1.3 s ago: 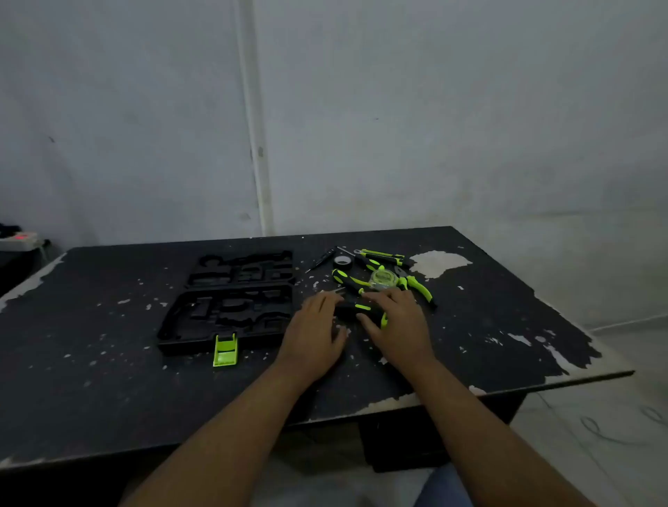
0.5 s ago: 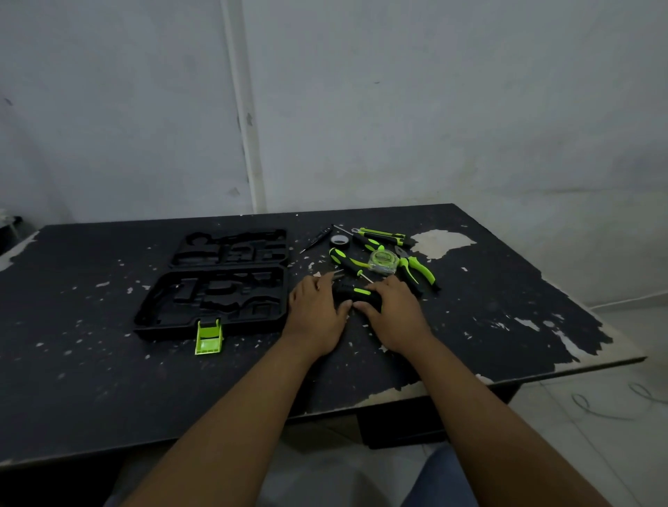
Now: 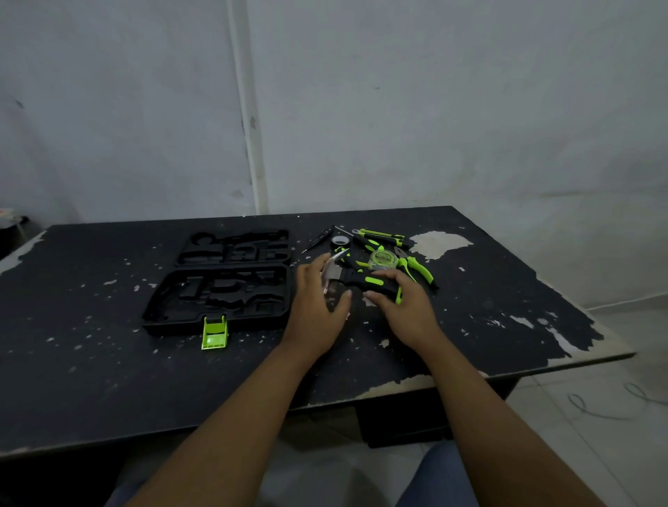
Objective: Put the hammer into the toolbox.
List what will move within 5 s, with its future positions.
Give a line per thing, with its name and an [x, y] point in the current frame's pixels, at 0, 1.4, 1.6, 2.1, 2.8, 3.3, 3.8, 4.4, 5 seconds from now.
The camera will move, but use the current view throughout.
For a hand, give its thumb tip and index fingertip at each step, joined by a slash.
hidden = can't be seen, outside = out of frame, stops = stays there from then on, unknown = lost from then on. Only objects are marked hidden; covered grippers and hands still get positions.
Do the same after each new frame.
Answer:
claw hammer with black and green handle: [360, 279] [213, 283] [225, 284] [218, 284] [219, 293] [218, 296] stops
left hand: [346, 294]/[330, 258] [193, 267]/[196, 256] [205, 268]/[206, 257] [198, 266]/[199, 258] [211, 277]/[201, 280] [220, 285]/[192, 285] [217, 288]/[198, 288] [208, 284]/[198, 287] [210, 290]/[198, 290]
right hand: [368, 294]/[373, 277] [236, 299]/[237, 277] [247, 297]/[248, 277] [243, 299]/[249, 281] [249, 298]/[250, 293] stops

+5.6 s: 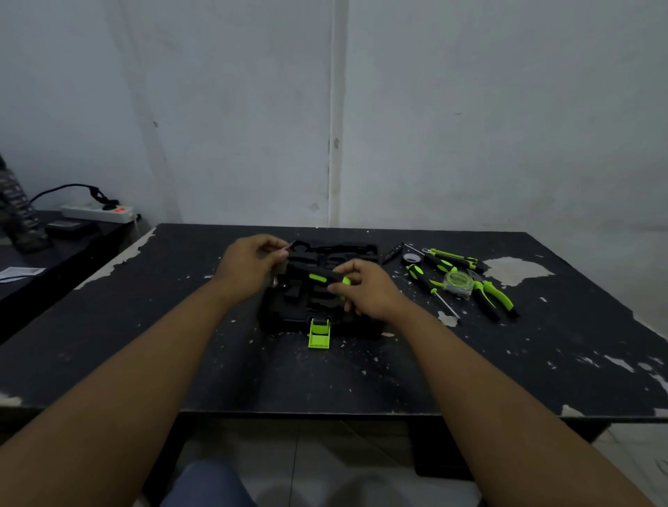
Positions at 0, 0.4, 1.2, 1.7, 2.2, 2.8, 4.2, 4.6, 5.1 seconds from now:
claw hammer with black and green handle: [307, 276] [314, 269] [306, 301] [306, 303] [306, 303] [306, 304] [298, 300] stops
left hand: [283, 255]/[285, 250] [272, 281]/[280, 253] [285, 292]/[277, 288] [279, 299]/[277, 290] [298, 300]/[283, 286] [302, 302]/[284, 285] [271, 299]/[282, 286] stops
right hand: [331, 289]/[337, 278] [332, 278]/[332, 265] [328, 312]/[323, 299] [329, 311]/[322, 300] [341, 318]/[335, 299] [336, 314]/[332, 301] [316, 304]/[315, 305] stops

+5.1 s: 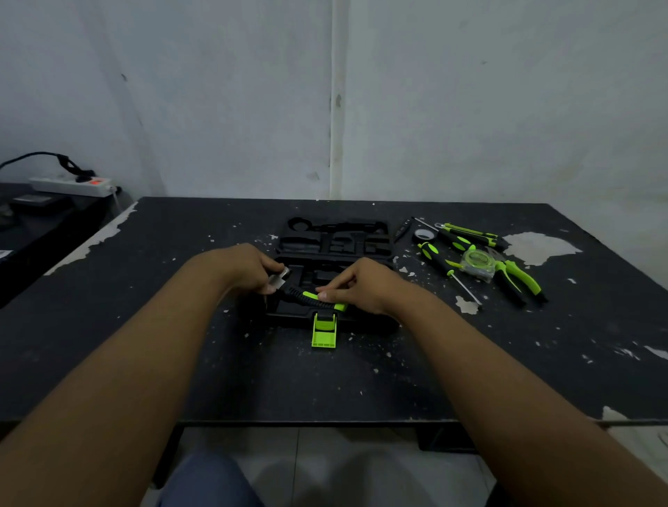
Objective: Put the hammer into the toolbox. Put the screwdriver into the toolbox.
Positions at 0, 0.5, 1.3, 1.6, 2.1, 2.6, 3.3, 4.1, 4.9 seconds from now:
screwdriver with black and green handle: [443, 267] [443, 267] [443, 267] [443, 267] [445, 265] [443, 249] [398, 269] [375, 244] [328, 220]
left hand: [272, 289]/[284, 266] [271, 284]/[282, 263] [328, 288]/[331, 274] [381, 296]/[383, 280] [390, 288]/[382, 266] [380, 272]/[376, 245] [370, 257]/[374, 262] [363, 266]/[365, 258] [305, 224]/[300, 220]
right hand: [318, 296]/[319, 293] [315, 295]/[317, 290] [400, 279]/[397, 276] [453, 285]/[450, 275] [452, 276]/[458, 274] [456, 263]/[453, 266] [416, 282]/[419, 274] [418, 190]/[402, 180] [381, 212]/[381, 213]

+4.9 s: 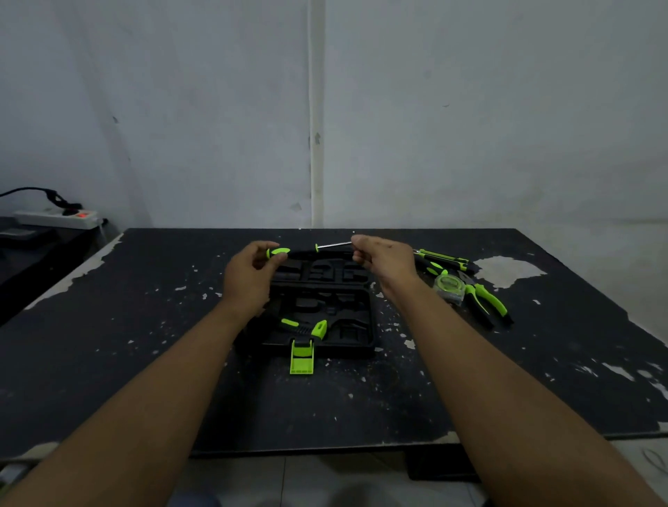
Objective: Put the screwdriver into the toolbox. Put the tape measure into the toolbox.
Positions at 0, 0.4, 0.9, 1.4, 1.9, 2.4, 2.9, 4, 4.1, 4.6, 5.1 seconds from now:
screwdriver with black and green handle: [304, 251] [298, 253] [294, 260] [295, 270] stops
left hand: [283, 254]/[279, 250] [279, 258]/[273, 246] [272, 265]/[271, 257] [278, 261]/[277, 269] [277, 268]/[277, 268] [278, 266]/[278, 266] [280, 267]/[280, 266] [315, 259]/[318, 255] [333, 265]/[336, 261] [413, 292]/[413, 274] [421, 307]/[421, 286]
right hand: [354, 242]/[354, 243] [341, 257]/[342, 257] [337, 264]/[337, 266] [338, 270]/[337, 274] [336, 270]/[334, 272] [338, 269]/[334, 272] [337, 271]/[335, 275] [365, 259]/[361, 260] [377, 261]/[374, 262] [437, 285]/[446, 269] [436, 292]/[456, 265]

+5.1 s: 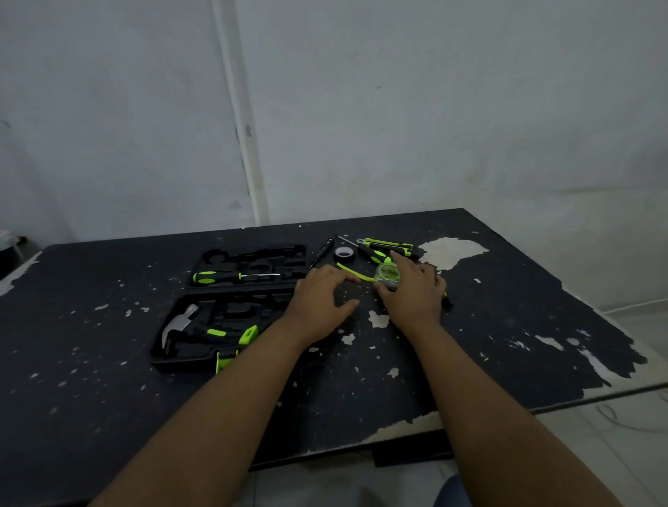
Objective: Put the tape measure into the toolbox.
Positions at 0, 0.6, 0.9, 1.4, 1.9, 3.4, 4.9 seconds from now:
clear and green tape measure: [389, 275] [368, 279] [373, 282] [299, 298] [280, 320] [278, 334] [272, 331]
left hand: [358, 300]/[357, 278] [362, 293]/[352, 260] [354, 288]/[353, 272] [277, 302]/[283, 287] [259, 322]/[263, 316] [263, 339]/[264, 325] [215, 344]/[226, 340]
right hand: [376, 282]/[395, 252] [364, 294]/[374, 256] [365, 294]/[379, 263] [296, 313]/[301, 290] [276, 334]/[276, 310] [283, 337]/[275, 323] [246, 342]/[254, 343]

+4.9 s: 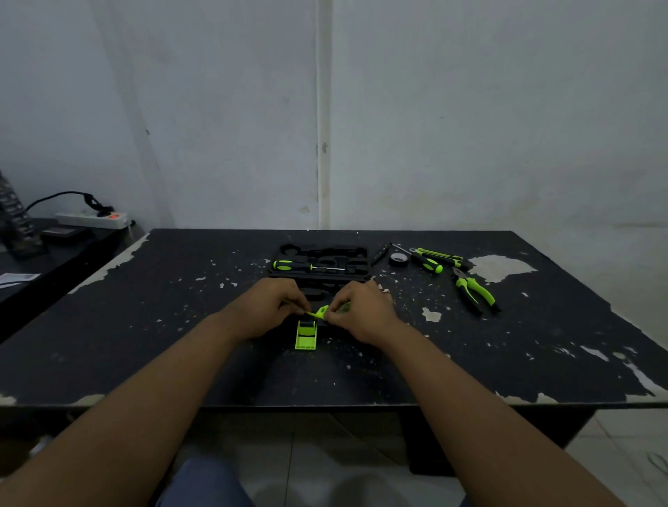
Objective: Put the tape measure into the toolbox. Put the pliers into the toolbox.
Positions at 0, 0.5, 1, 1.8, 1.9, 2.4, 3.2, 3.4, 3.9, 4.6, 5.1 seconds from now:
pliers with green and black handles: [472, 290] [472, 290] [472, 290] [472, 290] [472, 290] [472, 290] [472, 290] [472, 290] [471, 286] [469, 285] [396, 257]
left hand: [298, 313]/[308, 311] [294, 314]/[301, 311] [288, 309]/[300, 314] [300, 312]/[311, 315] [300, 313]/[311, 316] [300, 314]/[308, 316] [300, 312]/[308, 308] [326, 298]/[332, 290] [428, 307]/[430, 284] [437, 307]/[439, 284] [388, 264]/[392, 270]
right hand: [324, 314]/[330, 316] [322, 316]/[326, 317] [325, 313]/[325, 317] [326, 313]/[326, 319] [325, 313]/[328, 318] [331, 315]/[324, 316] [343, 314]/[338, 302] [373, 302]/[369, 285] [461, 296]/[479, 276] [462, 293]/[484, 267] [387, 272]/[412, 244]

